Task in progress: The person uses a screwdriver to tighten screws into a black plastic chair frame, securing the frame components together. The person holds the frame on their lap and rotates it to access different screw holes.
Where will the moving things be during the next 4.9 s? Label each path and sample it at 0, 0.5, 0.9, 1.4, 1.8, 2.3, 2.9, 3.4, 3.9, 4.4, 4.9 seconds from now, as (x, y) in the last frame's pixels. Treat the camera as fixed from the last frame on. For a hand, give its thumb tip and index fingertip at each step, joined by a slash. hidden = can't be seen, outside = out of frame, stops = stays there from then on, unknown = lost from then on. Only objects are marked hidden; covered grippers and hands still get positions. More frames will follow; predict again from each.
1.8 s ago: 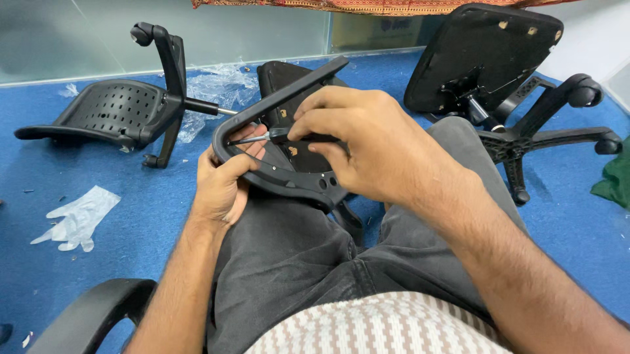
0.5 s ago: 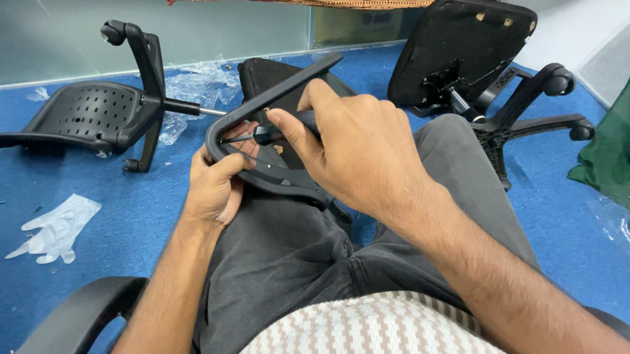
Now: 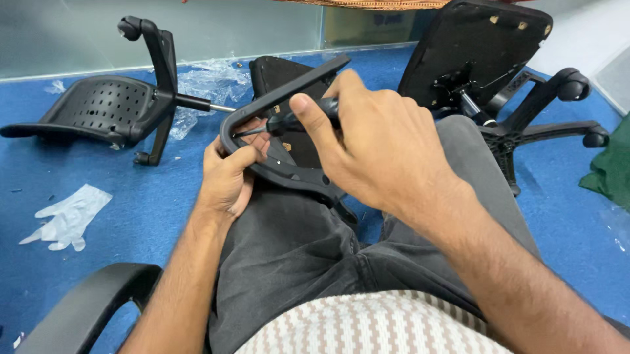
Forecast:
black-handled screwdriver: (285, 122) (300, 130) (289, 137) (290, 124) (292, 125) (289, 135) (286, 131) (290, 141) (296, 152) (288, 146) (302, 142)
left hand: (260, 152)/(257, 123) (261, 156)/(259, 118) (263, 155)/(260, 123) (265, 152)/(260, 122) (273, 151)/(264, 142) (263, 145)/(257, 126) (266, 150)/(254, 113) (267, 151)/(254, 115) (264, 152)/(251, 116) (260, 156)/(251, 115) (260, 153)/(247, 111)
right hand: (300, 115)/(331, 98) (321, 120)/(340, 113) (303, 120)/(327, 130) (311, 131)/(312, 102) (318, 140)/(301, 108) (306, 153)/(300, 119) (318, 140)/(296, 121) (316, 160)/(300, 136) (304, 160)/(324, 150) (301, 164)/(298, 142) (317, 153)/(321, 134)

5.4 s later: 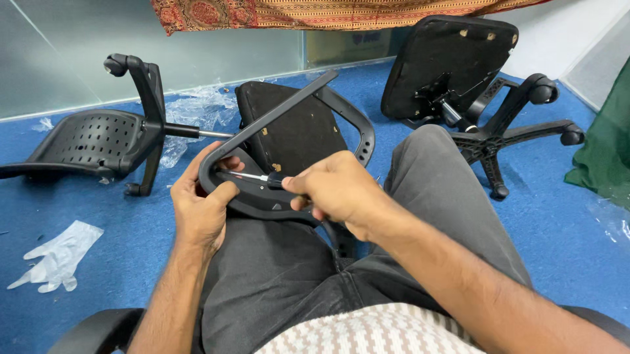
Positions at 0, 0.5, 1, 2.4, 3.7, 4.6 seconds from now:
black-handled screwdriver: (276, 181) (263, 172) (269, 172) (257, 164) (304, 166) (300, 171)
right hand: (289, 183)/(291, 185) (298, 183)/(275, 169) (292, 186)/(278, 163) (271, 180)/(268, 152) (320, 160)/(329, 159) (312, 165)/(322, 158)

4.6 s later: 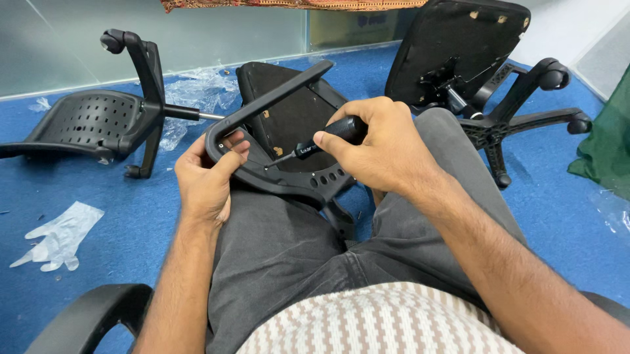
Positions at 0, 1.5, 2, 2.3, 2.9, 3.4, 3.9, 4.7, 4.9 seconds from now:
black plastic chair frame: (287, 180) (285, 180) (286, 177) (288, 180) (275, 178) (286, 169) (294, 180) (279, 172) (279, 174)
black-handled screwdriver: (310, 148) (307, 158) (370, 151) (360, 114) (304, 174) (316, 168) (318, 174) (308, 158) (307, 160)
left hand: (240, 151)/(233, 128) (234, 159)/(227, 131) (226, 161)/(215, 143) (231, 160)/(221, 142) (232, 160)/(221, 141) (250, 161)/(253, 122) (293, 171)/(275, 154) (214, 171)/(242, 150) (216, 185)/(244, 154)
right hand: (323, 141)/(332, 136) (317, 133)/(341, 154) (401, 85)/(386, 114) (331, 121)/(341, 126) (298, 215)/(289, 181) (319, 211)/(314, 152) (327, 209)/(315, 155) (317, 194)/(300, 141) (318, 197)/(297, 143)

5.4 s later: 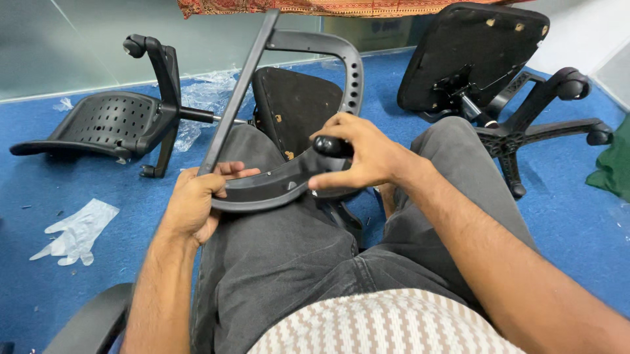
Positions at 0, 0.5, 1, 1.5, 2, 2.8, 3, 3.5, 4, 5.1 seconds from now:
black plastic chair frame: (293, 173) (288, 163) (281, 160) (282, 158) (281, 160) stops
black-handled screwdriver: (332, 148) (355, 111) (311, 153) (313, 152) (311, 157) (290, 171) (301, 165) stops
left hand: (223, 189)/(242, 170) (226, 200)/(226, 189) (227, 202)/(241, 179) (228, 202)/(244, 175) (228, 204)/(243, 173) (227, 206)/(242, 172) (227, 208)/(241, 174) (226, 206)/(237, 186) (223, 209)/(222, 202) (224, 208)/(239, 178)
right hand: (321, 187)/(317, 142) (324, 113)/(335, 112) (304, 155)/(308, 148) (302, 159)/(309, 147) (313, 164)/(312, 147) (307, 187)/(310, 171) (308, 174)/(317, 165) (320, 177)/(306, 165) (317, 176)/(310, 154) (312, 148)/(327, 148)

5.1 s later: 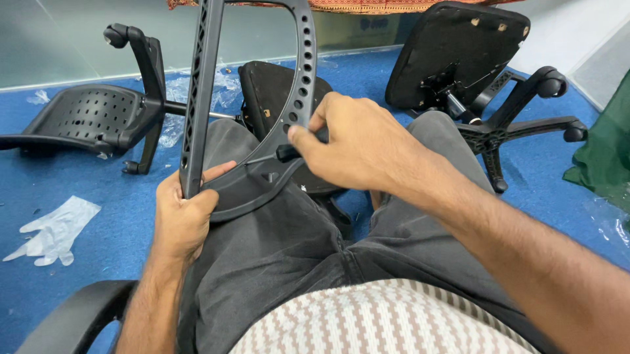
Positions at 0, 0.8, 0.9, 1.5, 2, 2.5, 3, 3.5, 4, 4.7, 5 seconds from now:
black plastic chair frame: (266, 152) (266, 152) (268, 148) (268, 152) (262, 152) (267, 146) (275, 151) (289, 151) (303, 161) (318, 158) (313, 153)
black-handled screwdriver: (288, 152) (289, 148) (290, 152) (284, 154) (284, 156) (295, 148) (334, 126) (356, 102) (369, 100) (371, 101) (367, 106)
left hand: (211, 200)/(227, 169) (214, 192)/(228, 168) (214, 194)/(229, 167) (216, 196)/(213, 190) (208, 201)/(212, 186) (213, 197)/(227, 166) (213, 198)/(200, 195) (205, 206)/(198, 193) (204, 191)/(207, 182) (308, 149)/(292, 137) (313, 167)/(310, 167)
right hand: (302, 138)/(317, 139) (297, 156)/(311, 136) (298, 147)/(321, 148) (315, 165)/(283, 147) (290, 151)/(307, 152) (303, 156)/(305, 145) (351, 126)/(342, 146) (346, 112)/(353, 129) (351, 129)/(365, 135) (350, 130)/(363, 136) (344, 131)/(355, 137)

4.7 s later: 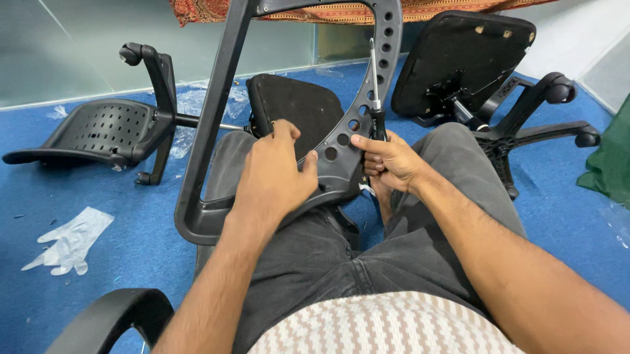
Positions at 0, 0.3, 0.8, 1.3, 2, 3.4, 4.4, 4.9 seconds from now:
black plastic chair frame: (325, 167) (320, 163) (313, 169) (309, 162) (298, 158) (297, 157) (303, 163) (297, 159)
black-handled screwdriver: (377, 110) (373, 114) (343, 143) (369, 149) (340, 149) (336, 163) (333, 166) (341, 156)
left hand: (315, 159)/(299, 148) (320, 176)/(317, 176) (306, 180)/(299, 169) (305, 171)/(293, 155) (293, 167)/(284, 155) (290, 167)/(275, 160) (291, 172)/(278, 168) (291, 166)/(275, 155)
right hand: (356, 139)/(370, 144) (350, 140)/(361, 146) (352, 149)/(361, 151) (382, 160)/(385, 147) (350, 160)/(352, 147) (351, 159)/(352, 173) (344, 165)/(349, 172) (351, 165)/(351, 154)

